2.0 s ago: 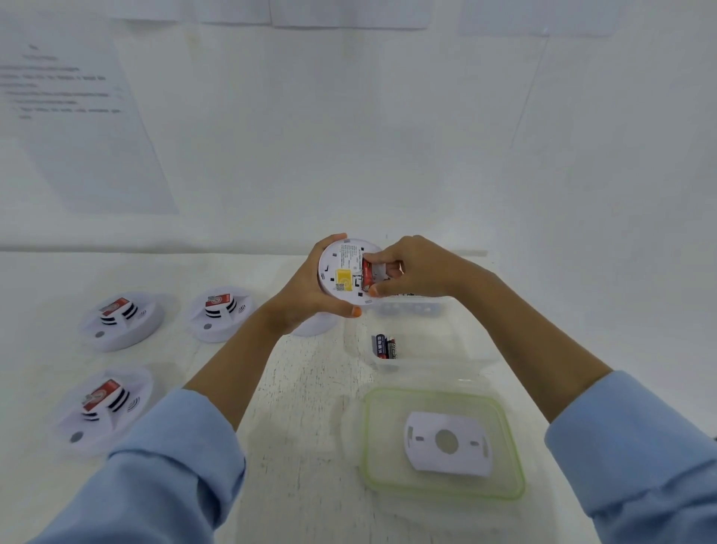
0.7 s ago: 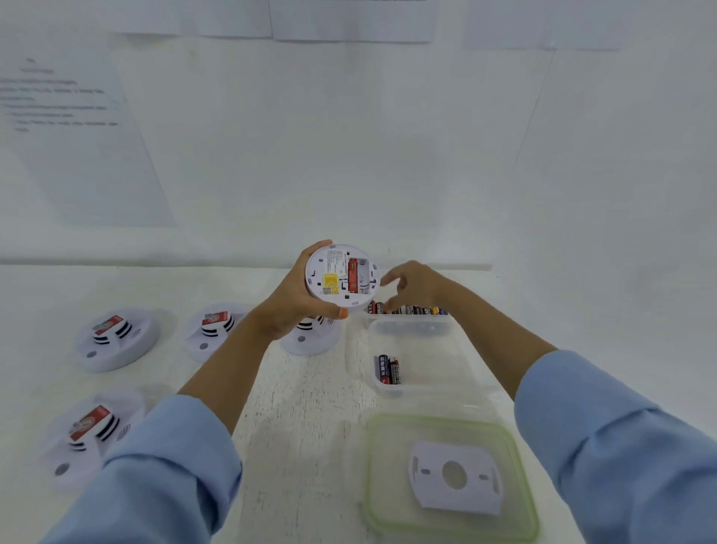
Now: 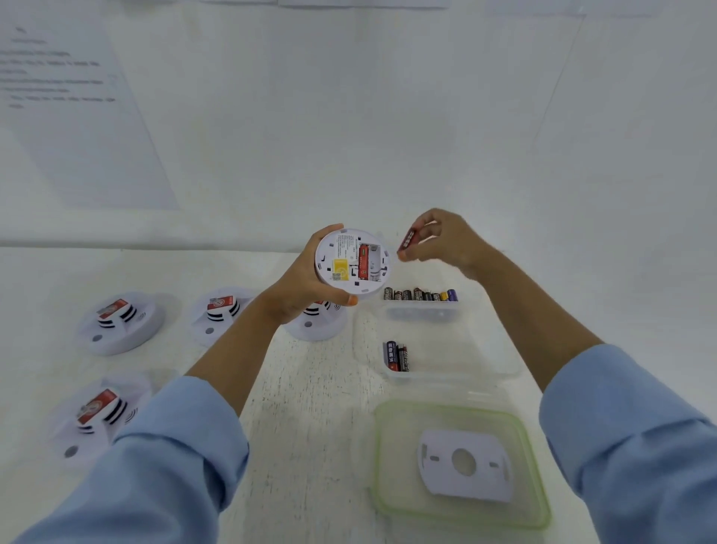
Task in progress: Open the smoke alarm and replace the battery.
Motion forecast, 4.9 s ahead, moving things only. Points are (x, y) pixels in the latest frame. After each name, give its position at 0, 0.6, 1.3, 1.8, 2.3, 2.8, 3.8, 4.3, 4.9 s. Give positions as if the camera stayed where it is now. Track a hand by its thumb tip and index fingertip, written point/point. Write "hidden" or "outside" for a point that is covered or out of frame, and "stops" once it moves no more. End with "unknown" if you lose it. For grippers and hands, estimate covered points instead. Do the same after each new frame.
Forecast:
white round smoke alarm: (352, 261) (363, 285) (367, 307) (363, 402) (358, 447) (367, 419) (375, 309) stops
white mounting plate: (464, 463) (464, 463) (464, 463) (464, 463) (457, 462) (497, 391) (382, 307) stops
red AA battery: (363, 261) (378, 285) (382, 308) (377, 402) (374, 447) (384, 419) hidden hidden hidden
red and black AA battery: (408, 239) (391, 279) (394, 308) (392, 405) (390, 450) (400, 422) hidden hidden hidden
left hand: (353, 306)/(348, 236) (366, 340)/(364, 253) (366, 369)/(366, 272) (363, 488)/(362, 351) (356, 534)/(357, 394) (372, 523)/(364, 361) (377, 371)/(380, 270) (381, 365)/(382, 265) (382, 363)/(379, 270)
right hand: (400, 261)/(412, 234) (392, 288)/(393, 266) (404, 299)/(393, 296) (443, 449)/(430, 400) (464, 498)/(446, 426) (494, 425)/(486, 359) (378, 336)/(367, 271) (386, 335)/(379, 274) (385, 327)/(380, 285)

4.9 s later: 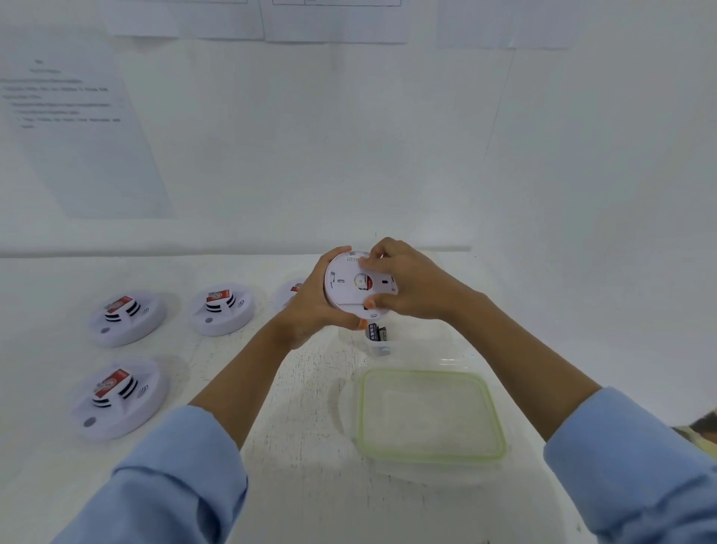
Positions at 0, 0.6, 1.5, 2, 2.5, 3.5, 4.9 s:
white round smoke alarm: (358, 285) (357, 287) (355, 283) (357, 285) (355, 283) (258, 339) (260, 371)
left hand: (362, 331)/(358, 256) (367, 330)/(359, 261) (365, 326)/(357, 257) (363, 330)/(357, 257) (372, 327)/(361, 255) (257, 383)/(238, 310) (259, 413)/(255, 338)
right hand: (364, 301)/(359, 268) (355, 304)/(353, 266) (353, 297)/(353, 266) (350, 304)/(342, 261) (341, 280)/(341, 249) (273, 347)/(275, 301) (260, 404)/(273, 354)

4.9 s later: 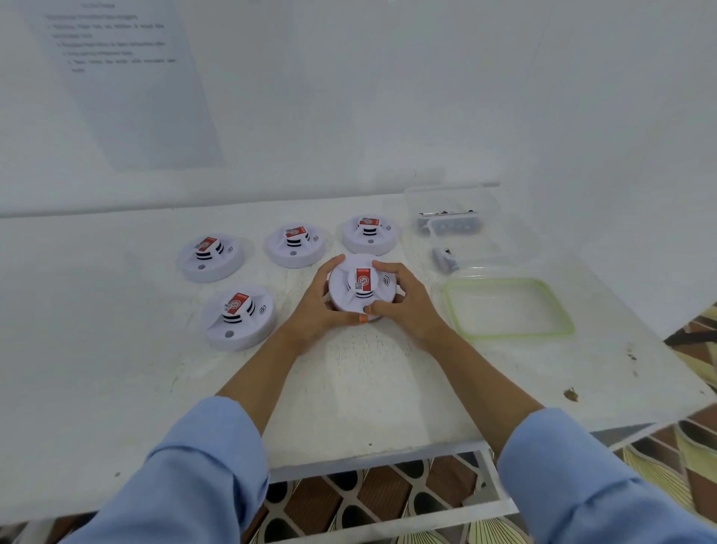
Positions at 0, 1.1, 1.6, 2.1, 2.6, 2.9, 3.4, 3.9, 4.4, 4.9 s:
left hand: (367, 319)/(349, 260) (364, 315)/(349, 257) (352, 300)/(351, 262) (352, 300)/(351, 262) (352, 301)/(351, 262) (352, 301)/(351, 262) (352, 302)/(351, 264) (352, 302)/(351, 264) (352, 302)/(351, 265) (369, 305)/(357, 261)
right hand: (367, 311)/(371, 270) (377, 295)/(371, 263) (377, 292)/(372, 265) (377, 292)/(371, 265) (378, 294)/(372, 265) (378, 293)/(372, 266) (377, 295)/(371, 266) (377, 294)/(371, 266) (377, 293)/(371, 266) (383, 292)/(372, 266)

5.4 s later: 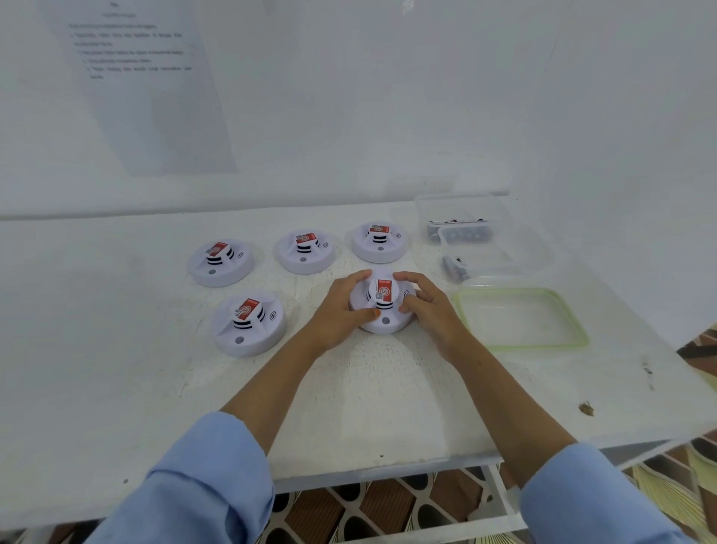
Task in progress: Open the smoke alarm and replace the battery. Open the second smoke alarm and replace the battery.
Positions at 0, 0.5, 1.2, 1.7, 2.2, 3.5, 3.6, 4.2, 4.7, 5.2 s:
white round smoke alarm: (249, 322) (249, 322) (249, 322) (248, 318) (249, 317) (509, 210) (512, 209) (509, 216) (499, 215) (501, 214)
white mounting plate: hidden hidden hidden hidden hidden (512, 210) (512, 209) (504, 216) (494, 214) (498, 214)
left hand: (377, 310)/(369, 272) (376, 313)/(368, 280) (302, 274)/(287, 229) (250, 351)/(249, 285) (248, 355)/(254, 288) (520, 254)/(491, 198) (524, 253)/(497, 190) (507, 259)/(494, 195) (496, 253)/(482, 195) (501, 254)/(490, 193)
right hand: (401, 307)/(390, 278) (400, 304)/(386, 283) (336, 275)/(341, 234) (259, 350)/(268, 288) (259, 356)/(266, 293) (515, 247)/(497, 197) (512, 248)/(499, 195) (506, 255)/(499, 197) (504, 235)/(489, 193) (506, 235)/(495, 206)

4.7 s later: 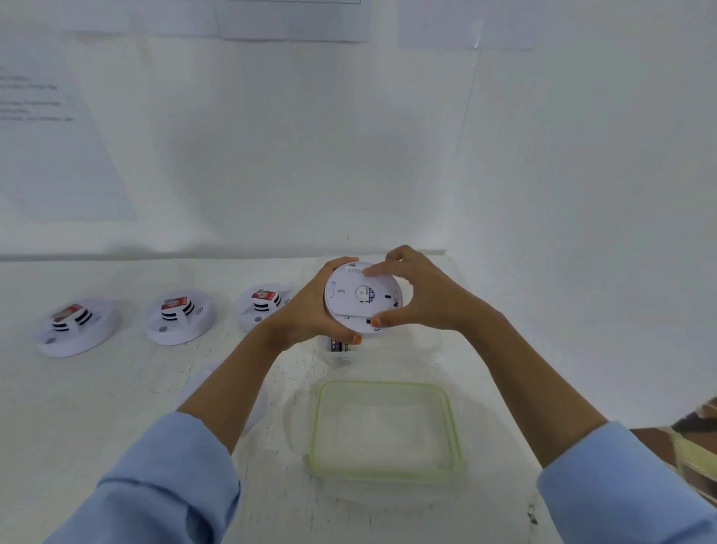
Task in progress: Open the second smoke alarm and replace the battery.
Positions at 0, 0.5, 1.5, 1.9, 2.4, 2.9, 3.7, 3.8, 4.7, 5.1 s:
white round smoke alarm: (363, 297) (364, 297) (365, 294) (365, 301) (366, 301) (369, 298) (354, 300) (351, 306) (327, 396) (330, 374)
white mounting plate: (365, 294) (368, 295) (370, 292) (369, 298) (371, 297) (372, 293) (374, 285) (374, 289) (397, 430) (394, 434)
blue and yellow AA battery: hidden hidden hidden hidden hidden hidden hidden hidden (340, 381) (349, 362)
blue and yellow AA battery: hidden hidden hidden hidden hidden hidden hidden hidden (353, 371) (362, 354)
left hand: (360, 342)/(362, 268) (363, 346)/(368, 267) (366, 340)/(370, 265) (366, 346)/(370, 272) (367, 347)/(370, 273) (367, 343)/(369, 266) (357, 347)/(354, 265) (358, 356)/(351, 268) (340, 454)/(318, 333) (340, 436)/(322, 315)
right hand: (370, 321)/(362, 269) (371, 322)/(370, 284) (373, 319)/(362, 277) (370, 330)/(368, 285) (375, 329)/(368, 284) (379, 320)/(364, 270) (375, 316)/(373, 272) (377, 319)/(372, 274) (408, 454)/(401, 415) (375, 377)/(367, 339)

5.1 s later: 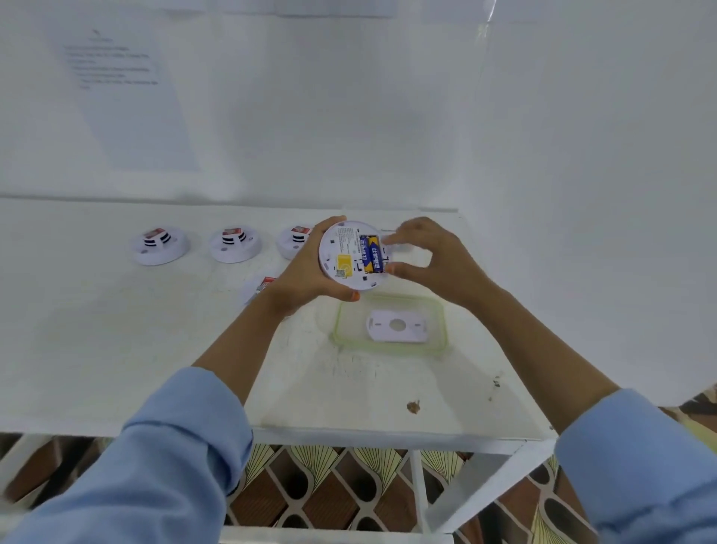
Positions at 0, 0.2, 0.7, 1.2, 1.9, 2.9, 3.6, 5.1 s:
white round smoke alarm: (353, 256) (356, 249) (357, 235) (356, 222) (354, 217) (352, 217) (360, 212) (344, 213)
blue and yellow AA battery: (366, 254) (367, 248) (369, 234) (368, 220) (371, 213) (370, 262) stops
blue and yellow AA battery: (376, 254) (378, 247) (378, 235) (377, 221) hidden (367, 217) (378, 216) (381, 265)
left hand: (358, 304)/(349, 227) (356, 295)/(351, 222) (356, 277)/(357, 215) (356, 258)/(355, 204) (355, 253)/(354, 199) (350, 250)/(351, 198) (361, 250)/(363, 193) (341, 248)/(341, 193)
right hand: (385, 266)/(381, 242) (367, 262)/(360, 227) (370, 244)/(363, 220) (372, 228)/(363, 209) (369, 229)/(370, 204) (387, 205)/(383, 208) (370, 207)/(378, 203) (376, 257)/(386, 254)

